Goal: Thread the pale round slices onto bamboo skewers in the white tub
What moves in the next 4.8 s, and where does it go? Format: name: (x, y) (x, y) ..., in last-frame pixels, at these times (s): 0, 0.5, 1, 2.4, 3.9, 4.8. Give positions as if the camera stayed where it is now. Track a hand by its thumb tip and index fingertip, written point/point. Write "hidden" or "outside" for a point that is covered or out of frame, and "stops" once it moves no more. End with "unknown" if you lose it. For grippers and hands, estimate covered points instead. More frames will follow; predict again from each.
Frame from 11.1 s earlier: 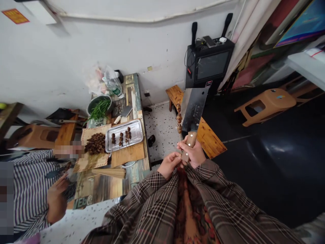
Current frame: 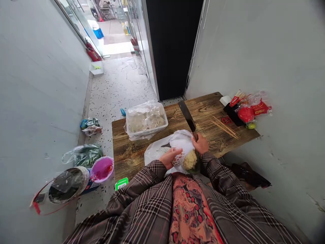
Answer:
cleaver with wooden handle: (188, 119) (198, 115) (198, 108) (191, 109) (194, 117) (201, 120)
cauliflower head with green stalks: (189, 160) (191, 146) (201, 139) (193, 137) (192, 141) (188, 141)
white foam net wrap: (180, 146) (184, 139) (192, 132) (184, 130) (181, 137) (182, 137)
left hand: (183, 150)/(184, 154) (180, 142)/(178, 140) (196, 131)/(197, 132) (181, 136)/(180, 135) (183, 136)/(184, 139) (186, 148)/(185, 149)
right hand: (192, 138)/(194, 138) (198, 136)/(199, 137) (200, 133)/(199, 130) (193, 128)/(194, 127) (198, 136)/(195, 137) (203, 133)/(202, 132)

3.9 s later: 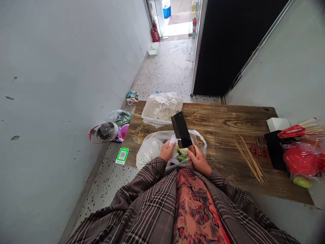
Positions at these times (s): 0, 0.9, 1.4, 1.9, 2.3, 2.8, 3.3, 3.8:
cleaver with wooden handle: (182, 131) (205, 136) (205, 139) (208, 143) (202, 137) stops
cauliflower head with green stalks: (182, 152) (183, 149) (180, 145) (183, 147) (185, 153) (186, 156) (178, 144) (171, 142)
white foam net wrap: (174, 142) (179, 142) (178, 137) (176, 140) (177, 140) (180, 141) (183, 141) (187, 142)
left hand: (176, 143)/(176, 145) (177, 155)/(176, 154) (178, 153)/(172, 144) (179, 153)/(177, 144) (182, 157)/(180, 146) (181, 161)/(182, 151) (172, 152)/(171, 140) (167, 147)/(163, 139)
right hand: (188, 151)/(188, 150) (206, 150)/(208, 148) (205, 151)/(205, 151) (211, 143)/(211, 141) (183, 144)/(181, 135) (189, 136)/(191, 139) unknown

